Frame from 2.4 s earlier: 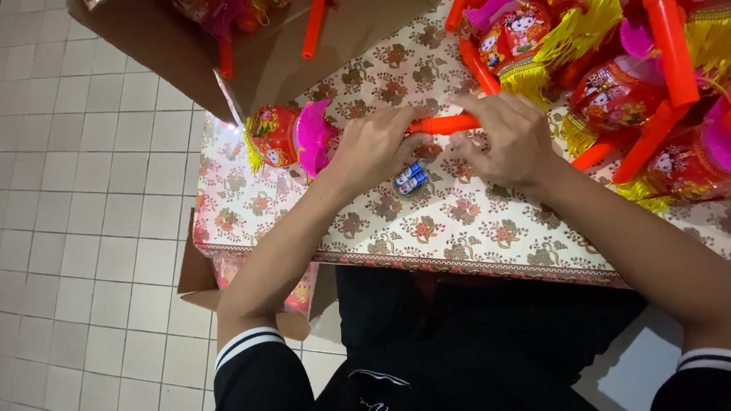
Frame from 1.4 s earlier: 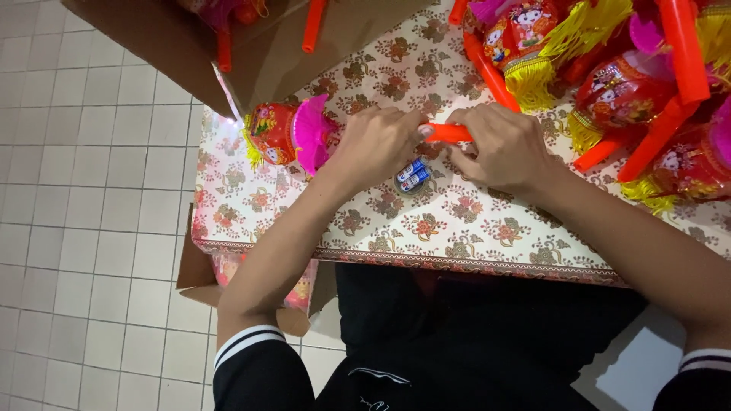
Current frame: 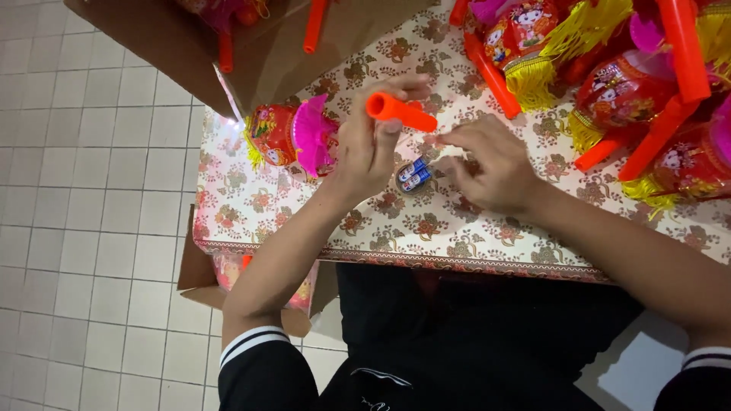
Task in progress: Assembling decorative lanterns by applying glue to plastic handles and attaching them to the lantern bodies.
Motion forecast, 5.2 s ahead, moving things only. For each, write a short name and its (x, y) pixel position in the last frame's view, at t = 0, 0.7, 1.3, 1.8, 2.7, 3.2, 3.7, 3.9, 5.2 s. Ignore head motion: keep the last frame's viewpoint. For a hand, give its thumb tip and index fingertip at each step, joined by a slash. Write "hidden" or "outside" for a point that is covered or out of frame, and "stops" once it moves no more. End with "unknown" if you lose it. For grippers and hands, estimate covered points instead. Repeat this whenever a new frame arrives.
orange plastic handle tube: (401, 113) (422, 109) (440, 131) (441, 128) (452, 146) (499, 132) (472, 135) (469, 136) (459, 145)
pair of blue batteries: (413, 175) (438, 148) (462, 136) (482, 139) (469, 147) (514, 115) (450, 130) hidden hidden
left hand: (392, 118)/(406, 95) (425, 120)/(428, 101) (437, 136)/(447, 113) (431, 133)/(448, 113) (449, 161)/(457, 131) (407, 130)/(405, 110) (441, 143)/(448, 121) (441, 144)/(447, 120) (441, 154)/(445, 132)
right hand: (445, 156)/(438, 140) (451, 146)/(450, 134) (470, 144)/(473, 121) (492, 153)/(517, 147) (452, 158)/(458, 128) (498, 133)/(502, 109) (443, 143)/(456, 113) (450, 146)/(459, 128) (449, 160)/(459, 141)

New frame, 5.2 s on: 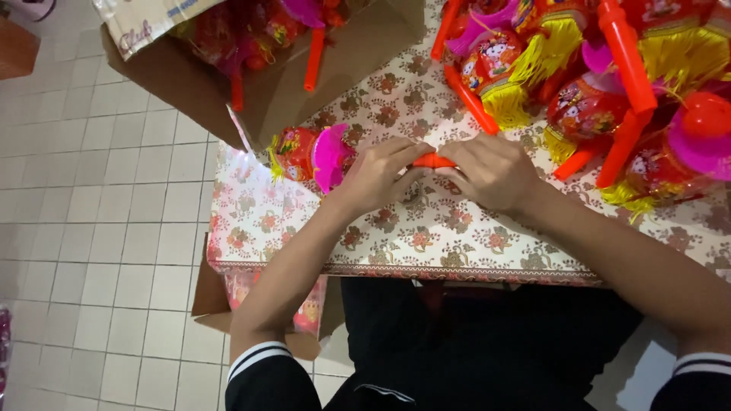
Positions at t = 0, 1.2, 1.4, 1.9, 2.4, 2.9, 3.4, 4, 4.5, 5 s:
red lantern with pink roof and yellow tassels: (310, 155) (310, 155) (310, 155) (310, 155) (310, 155) (310, 155) (310, 155) (310, 155) (365, 122) (367, 121)
orange plastic handle tube: (443, 160) (441, 150) (439, 153) (441, 150) (440, 148) (445, 149) (438, 151) (451, 163) (474, 118) (474, 113)
left hand: (429, 169)/(431, 149) (428, 160)/(429, 143) (428, 162)/(430, 145) (426, 159)/(427, 141) (423, 155)/(422, 137) (425, 157)/(422, 140) (427, 156)/(425, 140) (432, 165)/(429, 144) (376, 111)/(374, 92) (392, 139)/(357, 107)
right hand: (434, 174)/(443, 156) (443, 157)/(444, 143) (446, 152)/(444, 142) (445, 151)/(445, 140) (449, 147)/(453, 143) (443, 154)/(450, 150) (449, 143)/(451, 166) (446, 149)/(443, 184) (482, 104)/(455, 125) (478, 113)/(456, 110)

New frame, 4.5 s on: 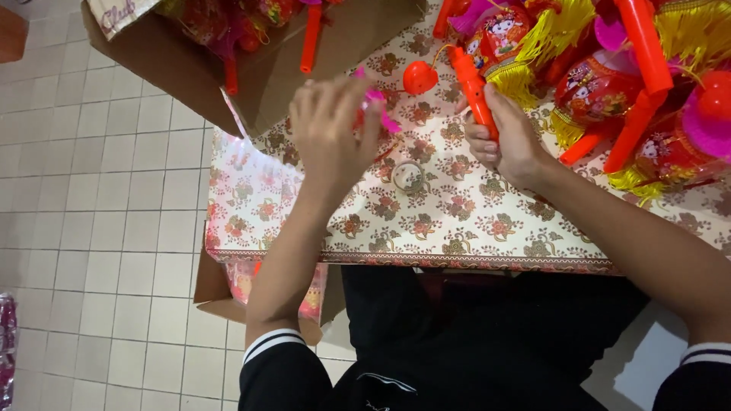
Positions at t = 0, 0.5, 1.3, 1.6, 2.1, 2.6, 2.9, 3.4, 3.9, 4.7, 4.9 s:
red lantern with pink roof and yellow tassels: (363, 108) (365, 108) (393, 112) (395, 113) (397, 115) (396, 114) (366, 99) (333, 107) (314, 121) stops
orange plastic handle tube: (477, 103) (478, 97) (478, 94) (477, 101) (475, 107) (467, 118) (463, 112) (449, 124) (449, 125) (436, 135) (444, 133)
left hand: (375, 96)/(373, 76) (392, 126)/(356, 93) (351, 120)/(385, 86) (353, 121)/(386, 89) (355, 124)/(382, 94) (354, 124)/(378, 95) (391, 122)/(352, 83) (344, 130)/(335, 85) (330, 124)/(313, 34) (429, 148)/(411, 131) (428, 147)/(416, 123)
right hand: (486, 88)/(458, 111) (482, 98)/(459, 95) (490, 108)/(465, 124) (489, 106)/(466, 132) (482, 112)/(466, 135) (474, 119)/(457, 142) (458, 120)/(460, 92) (453, 120)/(455, 126) (454, 122)/(452, 126) (442, 142)/(444, 128) (438, 149)/(438, 117)

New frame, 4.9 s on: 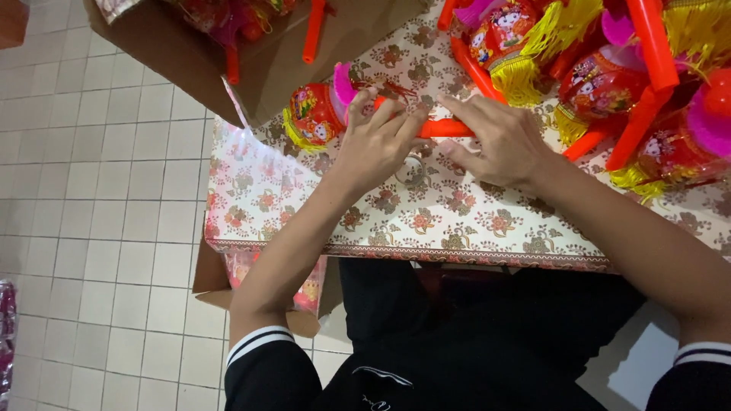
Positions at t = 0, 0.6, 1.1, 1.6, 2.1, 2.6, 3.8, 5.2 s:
orange plastic handle tube: (448, 128) (442, 134) (443, 133) (449, 136) (449, 133) (445, 131) (432, 146) (456, 135)
left hand: (431, 142)/(420, 117) (435, 143)/(424, 122) (434, 142)/(425, 121) (434, 145)/(424, 124) (434, 142)/(415, 127) (436, 136)/(413, 127) (406, 103)/(397, 121) (406, 107)/(394, 122)
right hand: (442, 143)/(442, 111) (442, 135)/(439, 123) (443, 135)/(439, 120) (440, 142)/(439, 117) (441, 140)/(443, 125) (439, 140)/(437, 122) (429, 153)/(429, 143) (437, 152)/(435, 140)

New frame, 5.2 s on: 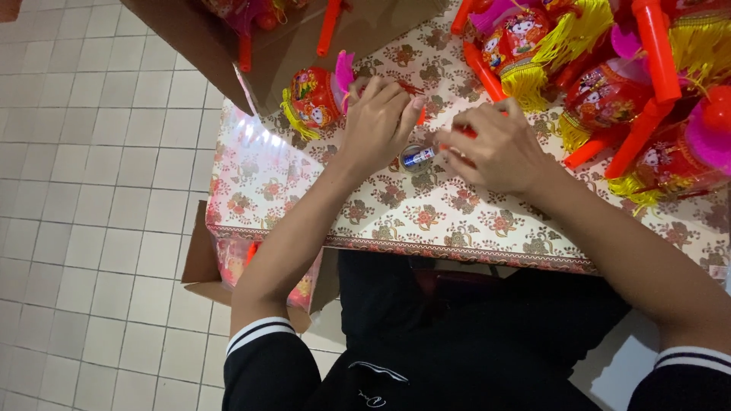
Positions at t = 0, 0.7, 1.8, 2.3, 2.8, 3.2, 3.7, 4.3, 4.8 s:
orange plastic handle tube: (466, 135) (474, 126) (454, 130) (476, 112) (464, 111) (456, 113) (459, 120) stops
left hand: (420, 102)/(406, 118) (421, 103)/(414, 115) (446, 140)/(446, 119) (436, 120)/(439, 99) (434, 114)/(435, 94) (433, 116)/(435, 96) (438, 121)/(440, 103) (443, 125)/(443, 104) (433, 105)/(443, 97)
right hand: (446, 149)/(444, 138) (434, 144)/(427, 148) (462, 144)/(460, 125) (467, 119)/(461, 112) (460, 122)/(464, 101) (477, 113)/(480, 117) (476, 117)/(487, 129) (449, 133)/(457, 108) (462, 120)/(454, 118)

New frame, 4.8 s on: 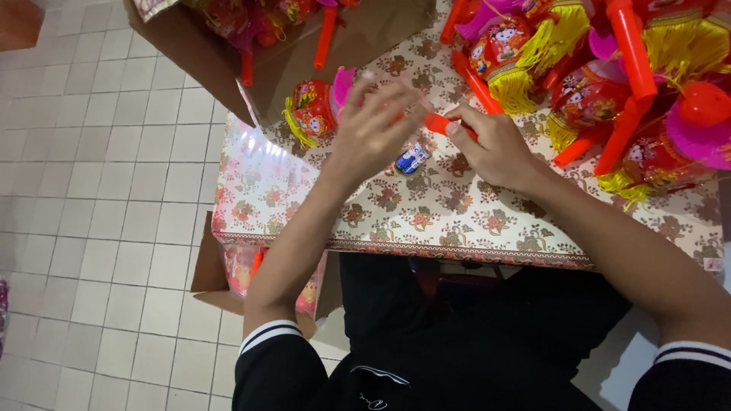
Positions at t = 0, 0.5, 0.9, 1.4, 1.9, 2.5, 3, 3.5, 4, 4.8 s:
red lantern with pink roof and yellow tassels: (318, 107) (351, 100) (377, 114) (398, 101) (416, 109) (386, 86) (420, 104) (393, 91) (390, 90) (384, 90)
orange plastic handle tube: (445, 126) (466, 82) (467, 90) (463, 78) (463, 71) hidden hidden hidden hidden hidden
left hand: (422, 113)/(429, 105) (329, 82)/(334, 62) (385, 131)/(373, 83) (395, 127)/(383, 68) (425, 154)/(413, 95) (390, 129)/(381, 74) (431, 160)/(403, 85) (401, 128)/(384, 81) (375, 133)/(379, 74) (357, 135)/(369, 86)
right hand: (450, 126)/(444, 124) (475, 94)/(475, 83) (465, 109)/(479, 91) (458, 118)/(458, 83) (453, 126)/(457, 106) (445, 134)/(447, 136) (438, 144)/(454, 124) (443, 130)/(437, 131) (442, 143)/(436, 135) (454, 136)/(448, 140)

